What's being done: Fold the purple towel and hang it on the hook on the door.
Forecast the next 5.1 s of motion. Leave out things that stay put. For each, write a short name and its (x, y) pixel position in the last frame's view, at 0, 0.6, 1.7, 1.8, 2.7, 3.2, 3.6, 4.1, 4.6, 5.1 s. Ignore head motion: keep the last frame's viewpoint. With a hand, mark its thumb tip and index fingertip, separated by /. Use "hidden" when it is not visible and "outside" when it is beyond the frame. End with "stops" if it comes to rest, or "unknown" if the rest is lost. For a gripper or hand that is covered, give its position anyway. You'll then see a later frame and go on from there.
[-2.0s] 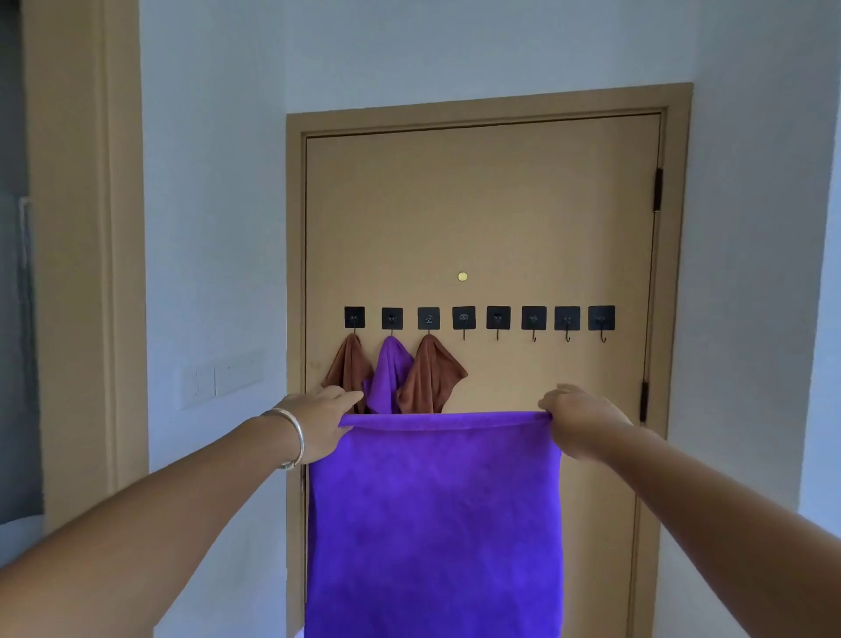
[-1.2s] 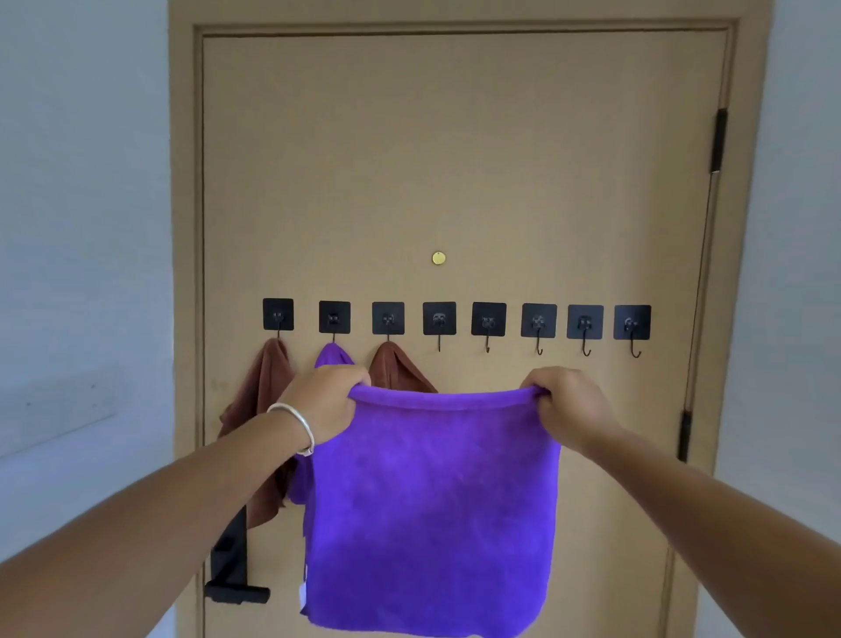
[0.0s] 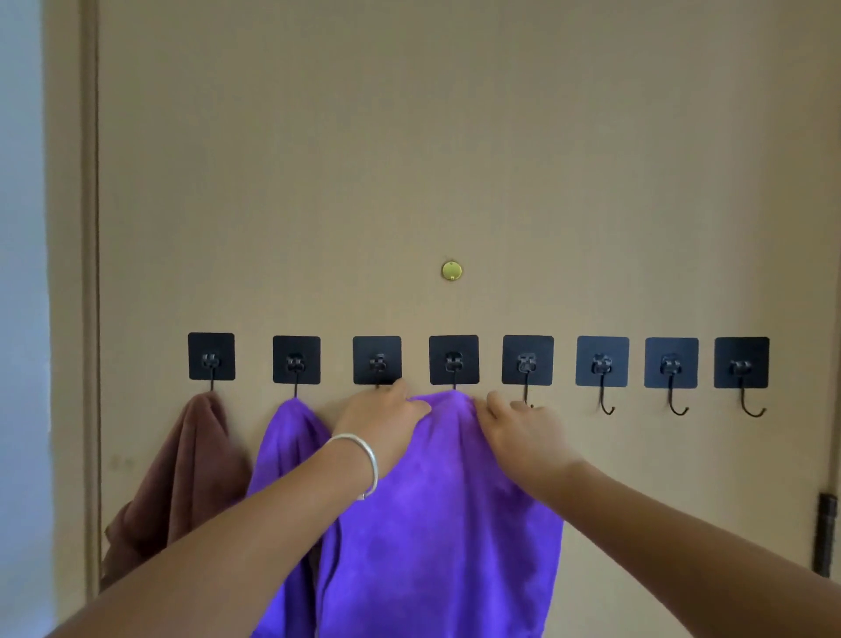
purple towel: (447, 533) (452, 557) (467, 467) (467, 467) hidden hidden hidden hidden hidden hidden
left hand: (399, 415)/(424, 407) (428, 517)/(434, 483) outside outside unknown
right hand: (497, 423)/(480, 390) (490, 539)/(479, 500) outside outside unknown

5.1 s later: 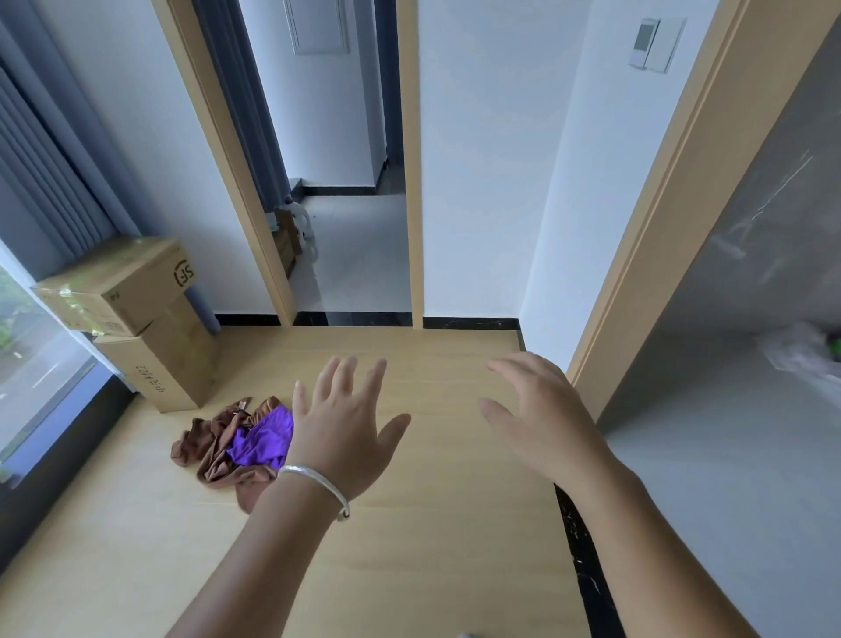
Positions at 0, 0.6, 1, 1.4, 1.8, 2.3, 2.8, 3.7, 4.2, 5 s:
purple towel: (263, 439) (263, 439) (263, 439) (263, 439) (263, 439) (263, 439) (263, 439) (263, 439) (260, 436) (226, 524)
left hand: (407, 405)/(380, 349) (461, 290)/(440, 258) (421, 215)/(404, 197) (369, 203)/(351, 187) (314, 202)/(288, 194) (275, 234)/(244, 233) (239, 317)/(212, 324) (259, 435)/(243, 428) (260, 453)/(264, 456) (246, 564)/(242, 561)
right hand: (485, 393)/(487, 354) (511, 301)/(511, 279) (459, 217)/(455, 202) (401, 198)/(395, 187) (341, 191)/(330, 184) (291, 213)/(273, 208) (254, 283)/(232, 281) (275, 415)/(259, 417) (269, 409)/(267, 414) (222, 467)/(224, 472)

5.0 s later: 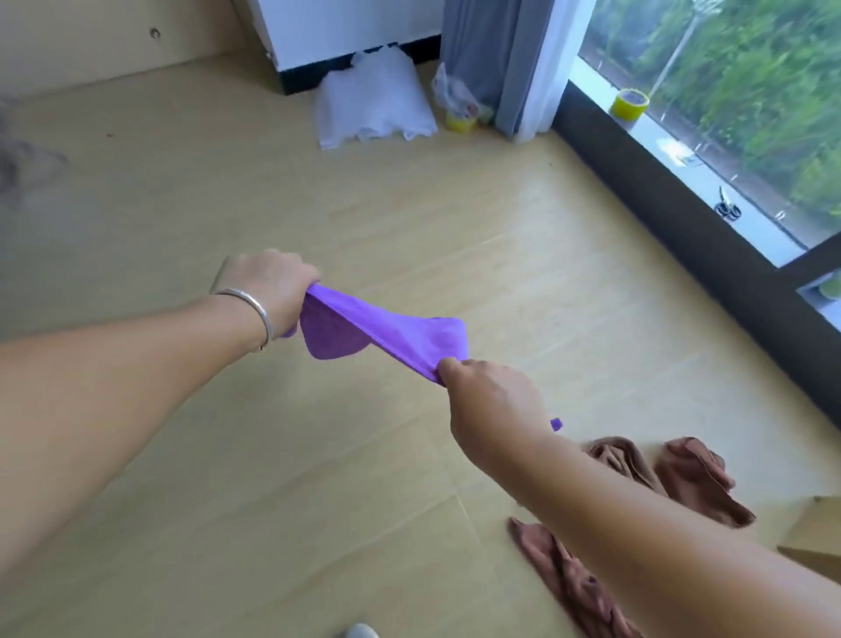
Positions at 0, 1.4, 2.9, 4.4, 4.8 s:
purple towel: (384, 332) (339, 381) (158, 382) (319, 477) (340, 458)
left hand: (281, 294)/(300, 300) (411, 456)/(385, 427) outside (232, 526)/(222, 548) (245, 435)/(247, 432)
right hand: (479, 398)/(457, 386) (431, 370)/(410, 354) (288, 207)/(276, 218) (402, 435)/(394, 442) (372, 367)/(369, 361)

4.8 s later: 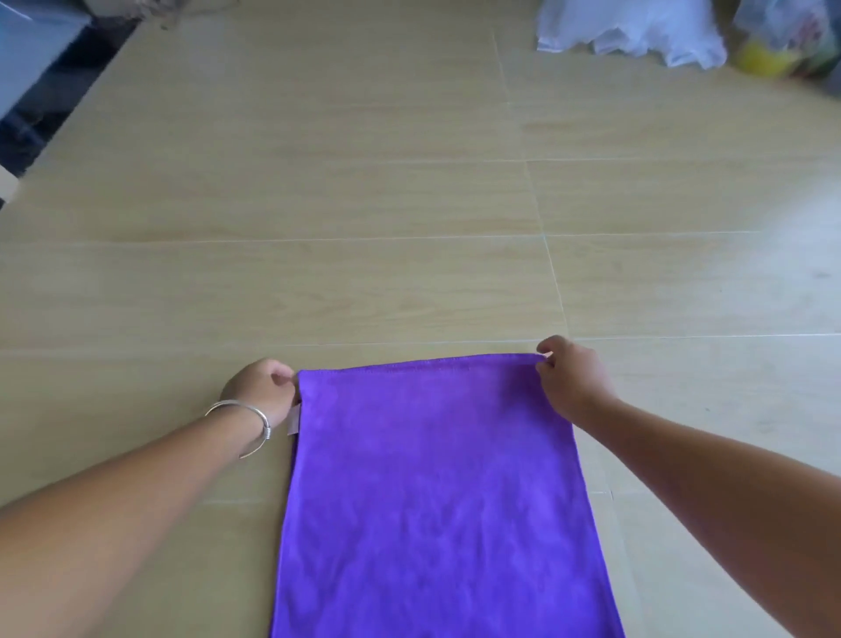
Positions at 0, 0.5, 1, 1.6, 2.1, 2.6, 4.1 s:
purple towel: (436, 506) (438, 481) (428, 427) (424, 430) hidden hidden hidden
left hand: (291, 383)/(296, 378) (372, 450)/(367, 402) (368, 567)/(369, 484) (301, 526)/(344, 490) outside/(21, 240) unknown
right hand: (547, 360)/(541, 349) (516, 468)/(509, 425) (527, 588)/(505, 507) (604, 550)/(544, 498) unknown

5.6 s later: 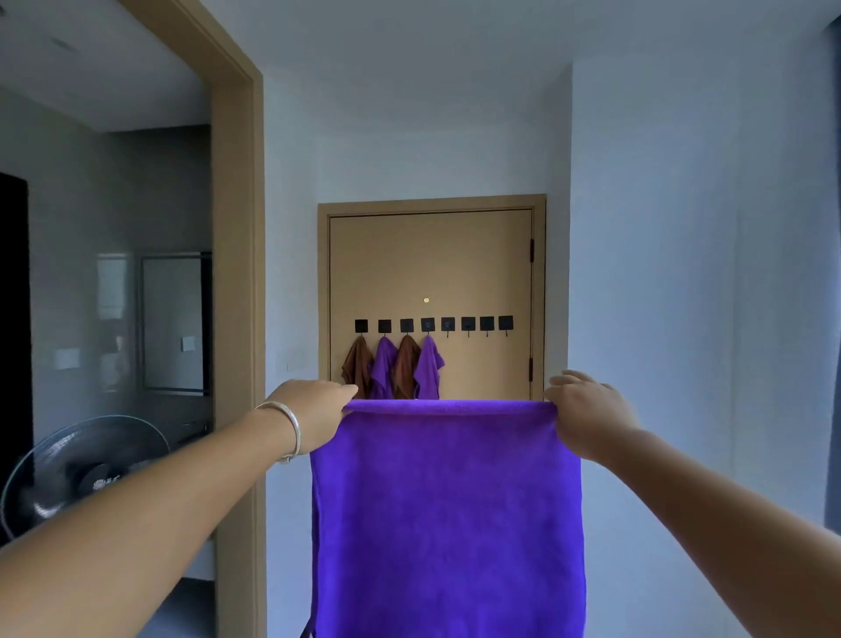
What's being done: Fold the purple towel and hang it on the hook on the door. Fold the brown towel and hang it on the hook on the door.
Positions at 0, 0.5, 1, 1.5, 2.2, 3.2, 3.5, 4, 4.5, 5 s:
purple towel: (448, 524) (467, 469) (432, 413) (417, 403) (439, 375) (438, 356) (441, 358) (445, 365) (446, 363) (445, 358)
left hand: (336, 399)/(337, 411) (380, 385)/(381, 390) (376, 362)/(380, 363) (369, 362)/(372, 362) (403, 347)/(413, 341) (427, 330)/(428, 330) (429, 332)/(437, 330) (438, 346)/(440, 349) (433, 348)/(436, 350) (469, 330)/(475, 322)
right hand: (571, 403)/(549, 403) (548, 384)/(533, 384) (497, 355)/(491, 361) (470, 357)/(465, 359) (483, 348)/(473, 352) (461, 332)/(464, 333) (464, 332)/(453, 330) (453, 348)/(452, 347) (454, 348)/(453, 346) (491, 336)/(491, 330)

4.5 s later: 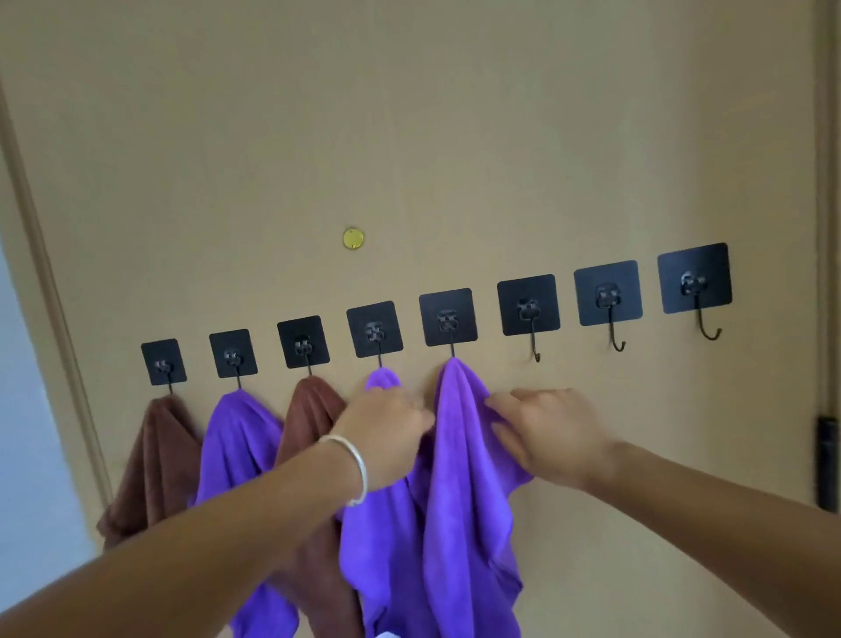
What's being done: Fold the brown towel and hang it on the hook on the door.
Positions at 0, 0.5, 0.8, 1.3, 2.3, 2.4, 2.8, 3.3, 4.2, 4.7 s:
purple towel: (469, 510) (461, 482) (461, 482) hidden hidden hidden hidden hidden hidden hidden
left hand: (407, 425)/(420, 425) (554, 338)/(572, 296) (708, 357)/(731, 281) unknown
right hand: (492, 418)/(484, 401) (677, 358)/(665, 322) outside unknown

